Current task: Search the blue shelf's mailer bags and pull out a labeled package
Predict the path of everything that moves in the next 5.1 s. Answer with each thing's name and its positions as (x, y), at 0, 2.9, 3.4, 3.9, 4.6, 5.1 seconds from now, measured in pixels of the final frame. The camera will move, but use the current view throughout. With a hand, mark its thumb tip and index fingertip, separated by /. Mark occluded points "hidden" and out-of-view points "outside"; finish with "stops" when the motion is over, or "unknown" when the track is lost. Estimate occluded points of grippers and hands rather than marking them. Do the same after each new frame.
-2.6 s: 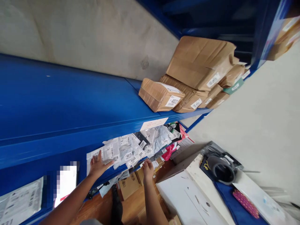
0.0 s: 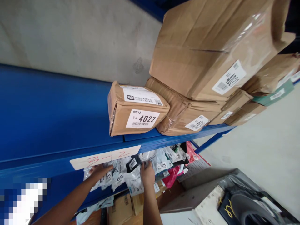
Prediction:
white mailer bag labeled 4008: (119, 177) (115, 196) (87, 212) outside outside outside
right hand: (145, 162)/(148, 161) (125, 176)/(127, 177) unknown

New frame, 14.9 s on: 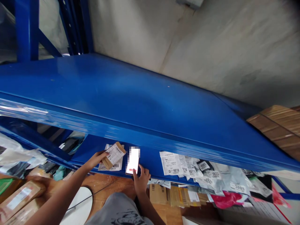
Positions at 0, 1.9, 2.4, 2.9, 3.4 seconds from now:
white mailer bag labeled 4008: (112, 162) (118, 162) (120, 161) (119, 158) (115, 157)
small cardboard box with white label: hidden (115, 155) (117, 153) (114, 151) (107, 153)
right hand: (135, 169)/(139, 165) (130, 156)/(135, 149) (133, 160)/(138, 153) (131, 165)/(139, 156) (128, 157)/(132, 148)

